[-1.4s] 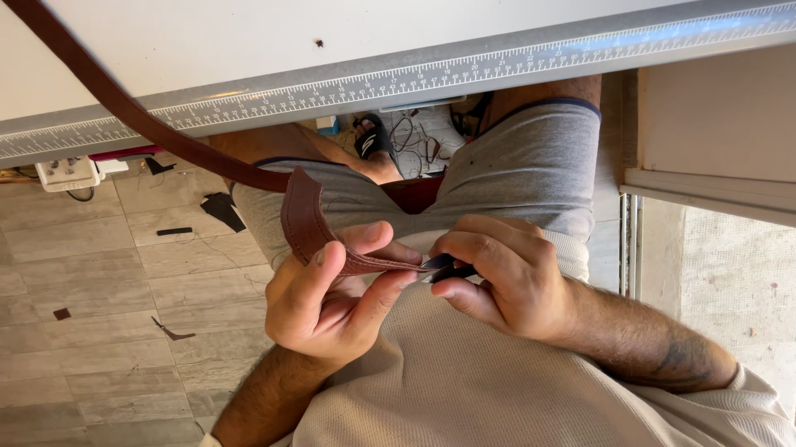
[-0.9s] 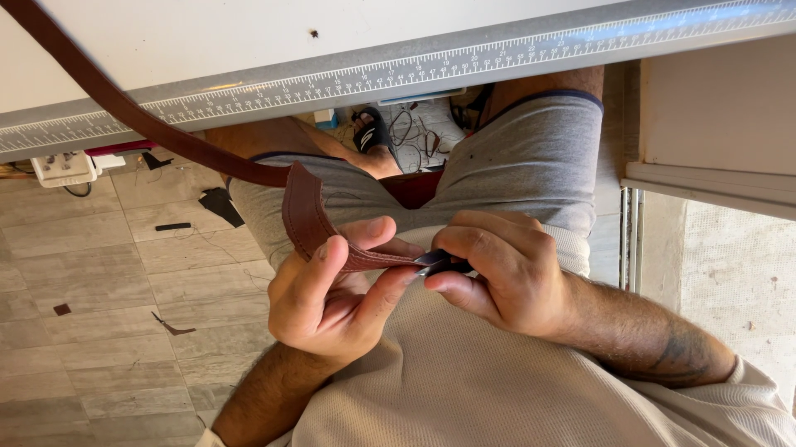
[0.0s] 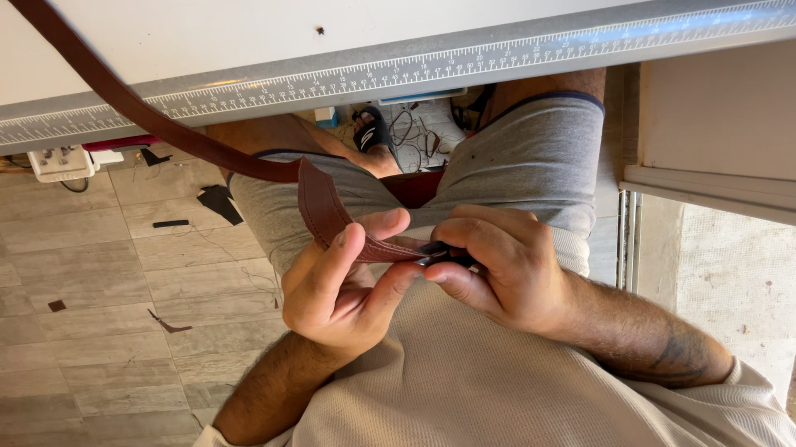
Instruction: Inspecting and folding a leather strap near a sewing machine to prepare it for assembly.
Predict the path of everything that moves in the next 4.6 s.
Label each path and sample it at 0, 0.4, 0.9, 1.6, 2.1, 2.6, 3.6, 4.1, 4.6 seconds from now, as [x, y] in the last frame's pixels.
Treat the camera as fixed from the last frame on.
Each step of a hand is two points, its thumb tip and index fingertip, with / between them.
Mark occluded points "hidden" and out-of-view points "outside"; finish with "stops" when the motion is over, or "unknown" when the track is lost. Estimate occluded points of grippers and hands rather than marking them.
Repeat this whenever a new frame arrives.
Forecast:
brown leather strap: [239, 163] [242, 164] [210, 172] [195, 188] [188, 192] [178, 182] [205, 175] [220, 177] [216, 179]
small black thread snips: [448, 255] [445, 255] [491, 235] [452, 262] [422, 243] [442, 256] [443, 260] [435, 261] [450, 260]
left hand: [413, 268]/[354, 232] [406, 268]/[350, 225] [407, 262]/[332, 194] [358, 273]/[367, 196] [353, 243]/[370, 223] [363, 268]/[336, 218] [391, 268]/[315, 239] [398, 271]/[325, 238] [400, 271]/[331, 229]
right hand: [434, 280]/[438, 243] [432, 277]/[436, 246] [462, 247]/[462, 225] [393, 251]/[379, 242] [360, 249]/[364, 243] [392, 275]/[394, 255] [433, 273]/[422, 261] [422, 278]/[424, 258] [415, 280]/[429, 264]

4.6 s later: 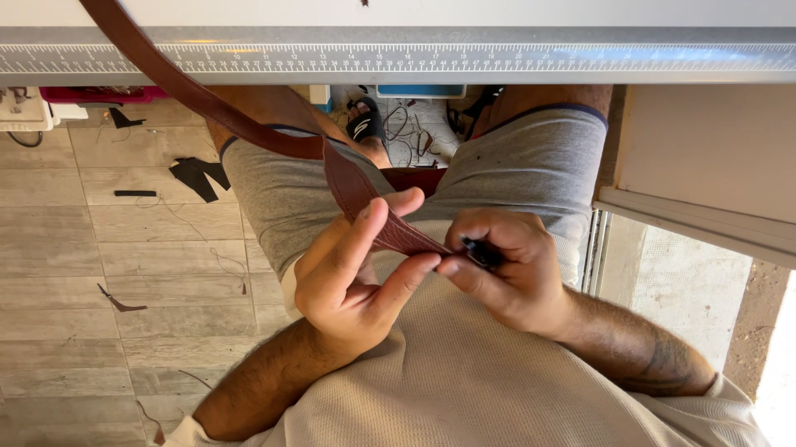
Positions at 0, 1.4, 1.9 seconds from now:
small black thread snips: [481, 252] [467, 248] [464, 247]
left hand: [435, 257]/[380, 205] [417, 241]/[334, 186] [418, 247]/[333, 184]

